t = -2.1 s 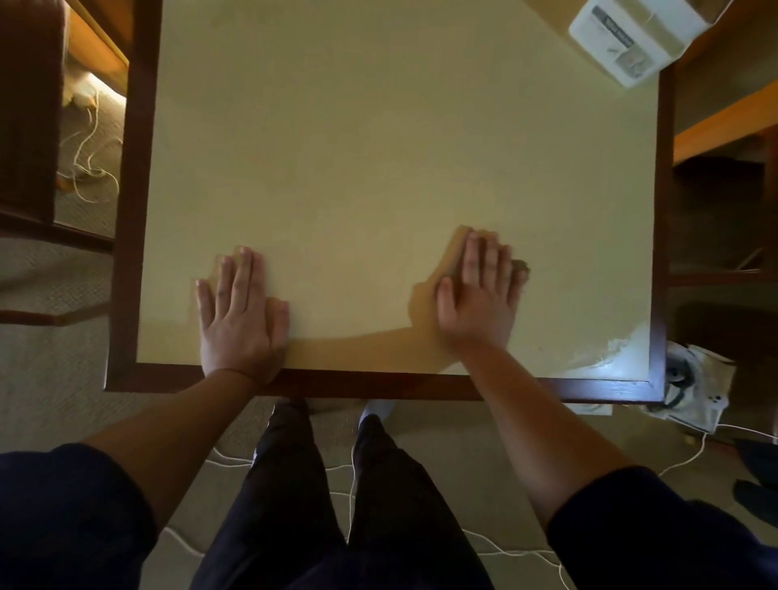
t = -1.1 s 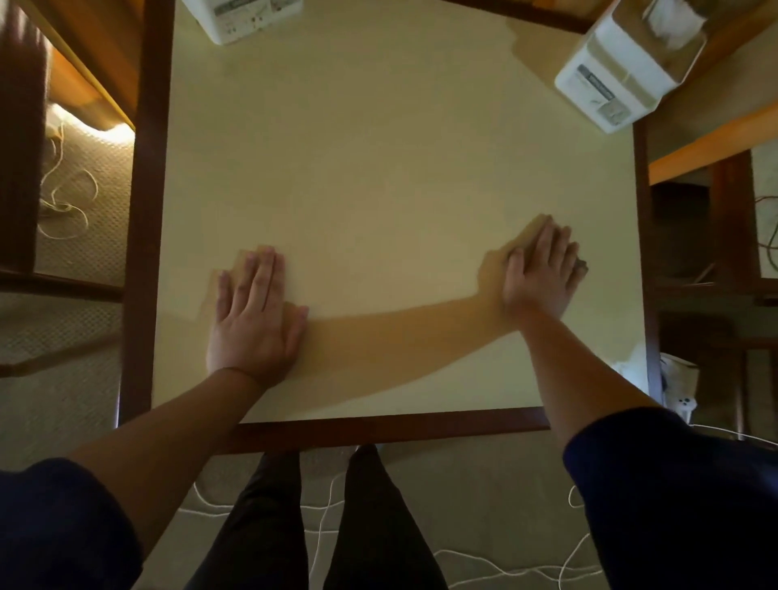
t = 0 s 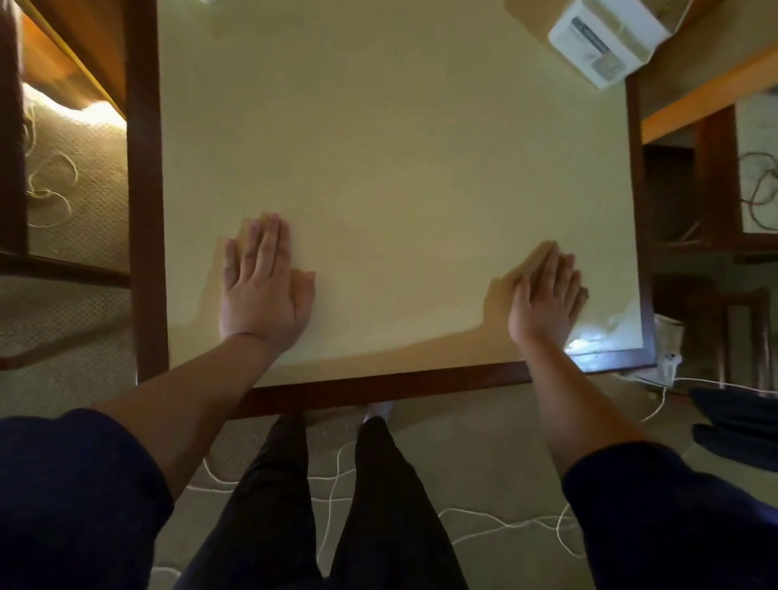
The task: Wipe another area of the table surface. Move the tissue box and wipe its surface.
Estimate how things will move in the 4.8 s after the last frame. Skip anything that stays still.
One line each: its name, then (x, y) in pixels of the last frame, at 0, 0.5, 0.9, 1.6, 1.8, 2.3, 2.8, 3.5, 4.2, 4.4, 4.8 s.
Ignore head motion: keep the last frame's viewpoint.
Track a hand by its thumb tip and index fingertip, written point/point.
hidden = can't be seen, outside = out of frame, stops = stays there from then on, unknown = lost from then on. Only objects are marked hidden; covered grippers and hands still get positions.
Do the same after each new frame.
brown cleaning cloth: (550, 290) (391, 308) (343, 345) (320, 344) stops
white tissue box with wooden lid: outside outside outside outside outside outside outside outside (311, 200) stops
left hand: (307, 272)/(278, 223) (242, 274)/(228, 230) (217, 331)/(200, 286) (221, 329)/(201, 286) (207, 302)/(181, 254) (196, 72)/(159, 49) outside outside (272, 239)/(234, 174) (227, 233)/(216, 203) (276, 330)/(276, 329)
right hand: (524, 279)/(557, 256) (344, 319)/(374, 271) (308, 365)/(312, 310) (284, 367)/(289, 311) (319, 322)/(328, 274) (365, 60)/(386, 10) outside outside (327, 236)/(376, 189) (336, 253)/(388, 195) (333, 388)/(335, 337)

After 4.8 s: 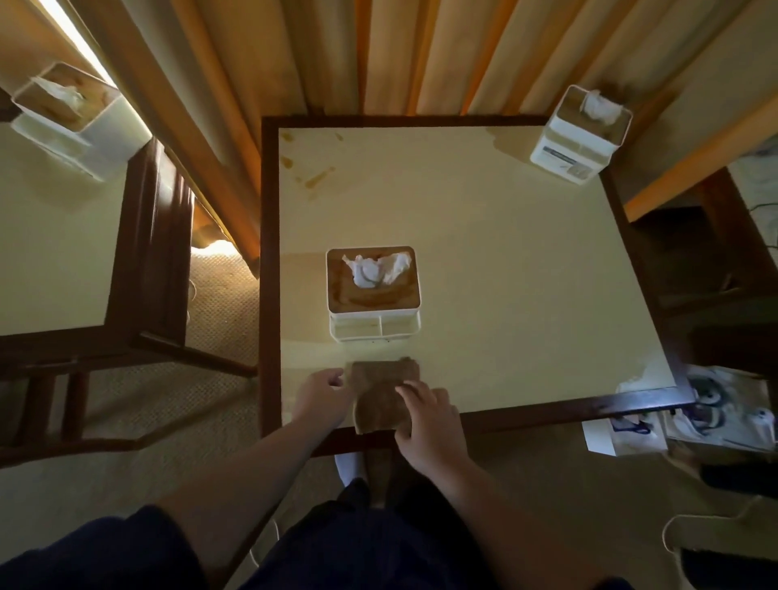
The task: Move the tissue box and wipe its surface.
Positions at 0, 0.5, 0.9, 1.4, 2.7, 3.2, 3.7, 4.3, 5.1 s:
brown cleaning cloth: (384, 395) (387, 396) (407, 355) (406, 322) (400, 330) (400, 332) (402, 329) (396, 276) (405, 289)
left hand: (356, 378)/(356, 378) (380, 374)/(378, 374) (426, 352)/(433, 351) (392, 295)/(399, 301) (381, 279)/(379, 292) (380, 295)/(375, 284) (384, 273)/(359, 243) stops
right hand: (398, 423)/(397, 384) (412, 404)/(404, 374) (428, 356)/(422, 350) (419, 294)/(429, 294) (411, 316)/(404, 311) (405, 311)/(396, 302) (400, 304)/(399, 302) (402, 247)/(394, 245) (402, 251)/(394, 254)

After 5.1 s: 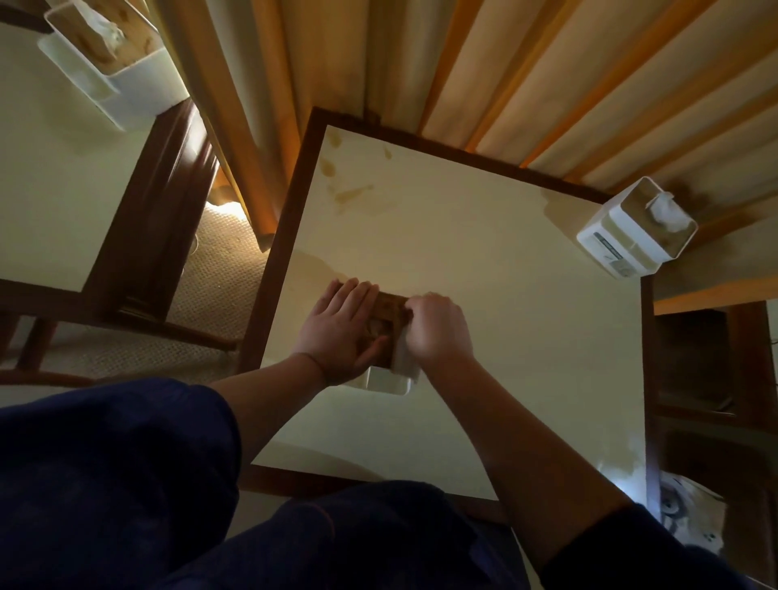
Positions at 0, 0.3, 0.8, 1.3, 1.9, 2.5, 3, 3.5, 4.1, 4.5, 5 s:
brown cleaning cloth: (407, 347) (405, 355) (392, 389) (404, 347) (392, 390) (404, 368) (397, 389) (405, 347) (394, 392) (412, 386) (411, 409)
white tissue box with wooden lid: (373, 337) (378, 338) (380, 337) (375, 339) (376, 341) (378, 341) (378, 339) (373, 341) (379, 341) (372, 356) (376, 367)
left hand: (385, 333)/(371, 288) (384, 333)/(370, 286) (386, 333)/(370, 285) (386, 335)/(370, 287) (386, 335)/(372, 286) (385, 335)/(372, 287) (386, 335)/(372, 287) (387, 337)/(370, 287) (393, 361)/(374, 287) (354, 377)/(396, 304) (407, 364)/(404, 291)
right hand: (417, 317)/(406, 315) (405, 336)/(406, 327) (399, 361)/(401, 367) (417, 312)/(412, 308) (403, 361)/(401, 366) (417, 345)/(410, 343) (405, 367)/(409, 364) (418, 331)/(414, 327) (402, 372)/(405, 370) (429, 370)/(426, 364) (418, 410)/(419, 395)

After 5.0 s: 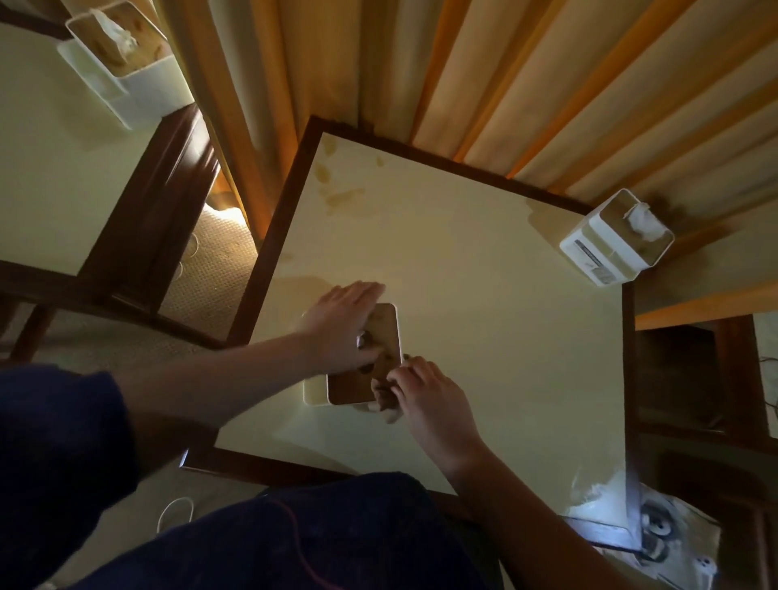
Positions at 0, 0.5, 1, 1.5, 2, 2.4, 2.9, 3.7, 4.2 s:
brown cleaning cloth: (387, 398) (387, 403) (383, 340) (385, 405) (386, 343) (387, 384) (389, 394) (385, 393) (388, 376)
left hand: (383, 352)/(384, 283) (375, 346)/(350, 301) (374, 349)/(348, 307) (375, 344)/(350, 303) (373, 348)/(349, 305) (373, 346)/(350, 304) (368, 344)/(350, 302) (367, 343)/(350, 302) (371, 343)/(357, 302)
right hand: (394, 399)/(395, 384) (388, 395)/(392, 391) (391, 313)/(382, 307) (388, 396)/(395, 402) (400, 309)/(387, 312) (384, 366)/(387, 357) (390, 371)/(392, 365) (387, 405)/(392, 391) (395, 348)/(395, 344)

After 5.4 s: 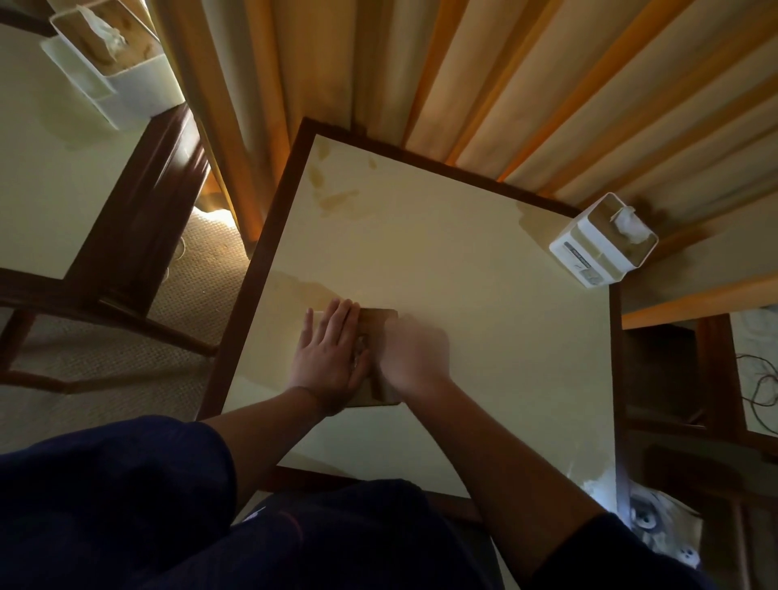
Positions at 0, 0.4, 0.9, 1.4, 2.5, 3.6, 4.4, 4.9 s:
brown cleaning cloth: (387, 372) (385, 350) (385, 414) (385, 423) (382, 393) (382, 392) (372, 417) (378, 359)
white tissue box with wooden lid: (355, 355) (356, 356) (356, 356) (348, 381) (343, 355) (343, 361) stops
left hand: (368, 345)/(354, 305) (368, 346)/(354, 306) (369, 345)/(353, 306) (369, 377)/(389, 327) (364, 362)/(343, 313) (364, 368)/(347, 316) stops
right hand: (387, 339)/(390, 332) (392, 327)/(391, 319) (384, 415)/(392, 403) (402, 419)/(396, 399) (381, 367)/(380, 359) (385, 361)/(384, 362) (387, 400)/(388, 402) (384, 329)/(380, 329)

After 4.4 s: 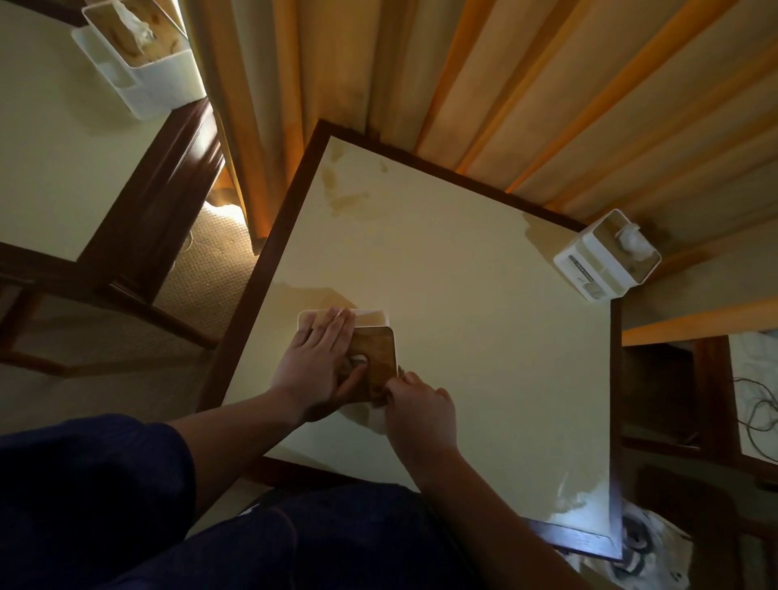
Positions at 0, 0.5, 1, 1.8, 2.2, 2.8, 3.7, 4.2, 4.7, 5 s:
brown cleaning cloth: (372, 414) (380, 357) (376, 412) (381, 385) (379, 414) (384, 376) (394, 427) (383, 408) (382, 393) (365, 353)
white tissue box with wooden lid: (349, 358) (350, 356) (349, 357) (347, 358) (349, 359) (352, 363) (360, 373) (365, 371) (358, 369) (355, 367)
left hand: (364, 361)/(351, 313) (362, 363)/(351, 318) (362, 360)/(349, 314) (365, 362)/(351, 316) (365, 367)/(353, 317) (372, 412)/(355, 321) (338, 418)/(388, 337) (377, 358)/(349, 307) (361, 348)/(348, 316) (351, 343)/(347, 315)
right hand: (387, 398)/(388, 400) (388, 328)/(385, 328) (391, 401)/(390, 400) (389, 367)/(388, 369) (391, 392)/(392, 387) (388, 361)/(391, 350) (409, 418)/(400, 405) (387, 425)/(393, 405) (392, 359)/(383, 362) (378, 323)/(369, 321)

